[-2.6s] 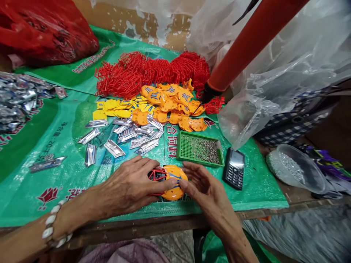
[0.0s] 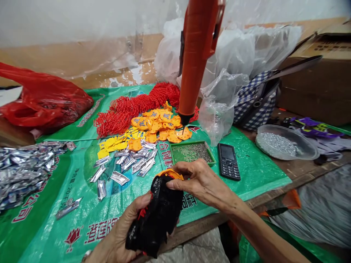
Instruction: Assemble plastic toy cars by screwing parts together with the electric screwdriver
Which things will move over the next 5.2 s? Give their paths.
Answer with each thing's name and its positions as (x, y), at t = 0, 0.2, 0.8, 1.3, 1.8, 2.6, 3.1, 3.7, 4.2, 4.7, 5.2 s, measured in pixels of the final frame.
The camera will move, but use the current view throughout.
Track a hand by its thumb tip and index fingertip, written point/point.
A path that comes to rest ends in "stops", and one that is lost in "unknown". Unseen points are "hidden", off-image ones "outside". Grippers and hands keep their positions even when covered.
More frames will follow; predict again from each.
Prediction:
black toy car chassis with red cage: (155, 216) (157, 219) (142, 232) (126, 225) (148, 205) (150, 201) (151, 201) (151, 203) (149, 208) (146, 210) (134, 222)
orange toy car hood: (170, 175) (171, 180) (164, 203) (145, 212) (159, 201) (155, 194) (160, 199) (164, 202) (164, 202) (158, 216) (153, 217)
yellow toy car roof: hidden hidden hidden hidden hidden hidden (103, 154) (176, 186) (187, 191) (155, 203) (134, 212)
left hand: (150, 196)/(166, 206) (153, 203)/(167, 207) (144, 239)/(158, 209) (133, 258)/(152, 209) (151, 224)/(161, 202) (145, 215)/(155, 204) (154, 225)/(161, 202) (154, 217)/(163, 204) (159, 223)/(147, 177) (161, 219)/(136, 172) (152, 224)/(130, 173)
right hand: (166, 185)/(182, 188) (169, 192)/(182, 193) (172, 206)/(165, 203) unknown

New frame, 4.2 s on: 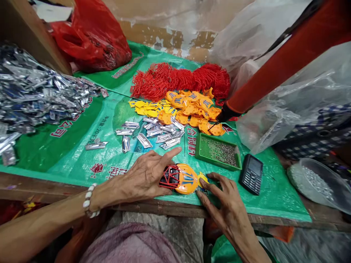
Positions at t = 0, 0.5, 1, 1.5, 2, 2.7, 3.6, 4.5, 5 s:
black toy car chassis with red cage: (169, 177) (167, 177) (156, 182) (154, 180) (157, 180) (169, 180) (167, 183) (162, 183) (161, 182)
orange toy car hood: (186, 179) (179, 188) (177, 186) hidden hidden (183, 184) (184, 186) hidden hidden
yellow toy car roof: (203, 180) (183, 176) (160, 174) (159, 174) (159, 174) (162, 171) (164, 180) (164, 177) (166, 176)
left hand: (171, 192)/(178, 151) (175, 190)/(172, 141) (167, 191)/(169, 140) (166, 190)/(164, 139) (165, 188)/(164, 143) (163, 186)/(181, 175) (164, 188)/(169, 173) (163, 186)/(168, 172) (165, 187)/(166, 173)
right hand: (200, 190)/(200, 181) (186, 183)/(191, 170) (161, 180)/(163, 171) (160, 182)/(158, 173) (161, 182)/(161, 169) (162, 179)/(172, 148) (167, 187)/(172, 157) (167, 186)/(163, 173) (167, 184)/(164, 176)

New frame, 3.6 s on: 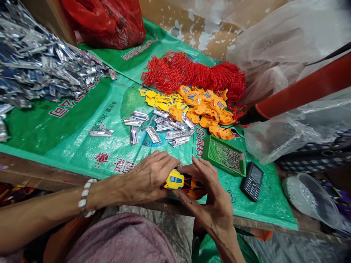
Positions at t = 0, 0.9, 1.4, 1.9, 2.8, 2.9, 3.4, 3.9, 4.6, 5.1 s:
black toy car chassis with red cage: (178, 183) (171, 181) (170, 180) (170, 181) (170, 181) (170, 181) (170, 181) (177, 179) (188, 183) (188, 184)
orange toy car hood: (196, 188) hidden hidden hidden (198, 191) (199, 191) (199, 186) (200, 181) (203, 183) (203, 184)
yellow toy car roof: (174, 180) (174, 176) (175, 175) (174, 176) (176, 176) (176, 176) (176, 176) (179, 176) (185, 181) (181, 179)
left hand: (171, 186)/(178, 172) (169, 184)/(177, 171) (171, 185)/(174, 171) (173, 185)/(177, 169) (172, 186)/(177, 169) (171, 186)/(177, 169) (172, 187)/(179, 167) (175, 189)/(183, 178) (185, 183)/(186, 185) (194, 197)/(197, 177)
right hand: (177, 187)/(192, 158) (178, 186)/(176, 172) (178, 184)/(177, 176) (175, 182)/(174, 179) (179, 182)/(177, 177) (179, 181)/(177, 179) (179, 180)/(178, 177) (177, 181)/(187, 152) (196, 196)/(200, 177) (197, 197)/(201, 178)

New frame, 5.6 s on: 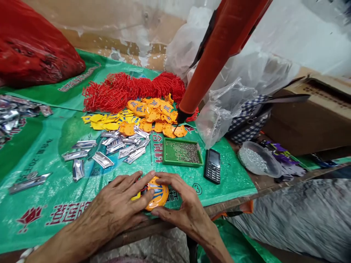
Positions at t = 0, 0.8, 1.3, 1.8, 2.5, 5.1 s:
black toy car chassis with red cage: (139, 195) (136, 190) (141, 183) (144, 178) (144, 178) (150, 179)
orange toy car hood: (157, 194) (159, 195) (162, 188) (163, 183) (164, 181) (165, 179)
yellow toy car roof: (136, 196) (136, 196) (140, 189) (143, 183) (144, 182) (147, 180)
red electric screwdriver: (222, 44) (216, 41) (234, 72) (228, 76) (226, 76) hidden
left hand: (148, 206)/(153, 193) (137, 195)/(149, 192) (144, 190)/(155, 185) (144, 185)/(156, 182) (144, 184)/(156, 181) (147, 185)/(156, 182)
right hand: (150, 212)/(153, 184) (185, 63)/(192, 59) (186, 95)/(193, 92) (182, 97)/(188, 94) (178, 100)/(187, 97) unknown

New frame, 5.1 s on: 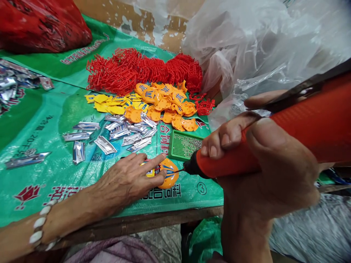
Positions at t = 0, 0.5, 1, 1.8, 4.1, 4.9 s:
red electric screwdriver: hidden hidden (303, 70) (289, 47) hidden (265, 50)

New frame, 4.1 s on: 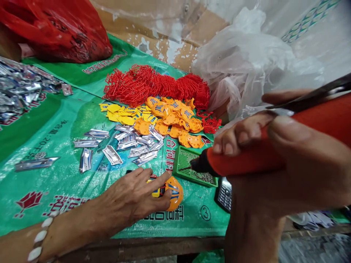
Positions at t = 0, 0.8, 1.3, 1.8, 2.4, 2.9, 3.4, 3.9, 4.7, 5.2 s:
red electric screwdriver: hidden (279, 91) (278, 91) (293, 173) hidden hidden (290, 153) (293, 117) (293, 109) (307, 107)
left hand: (154, 194)/(167, 193) (154, 193)/(167, 193) (152, 192)/(167, 193) (152, 192)/(165, 192) (155, 194)/(174, 192) (156, 196)/(173, 194) (151, 192)/(166, 192) stops

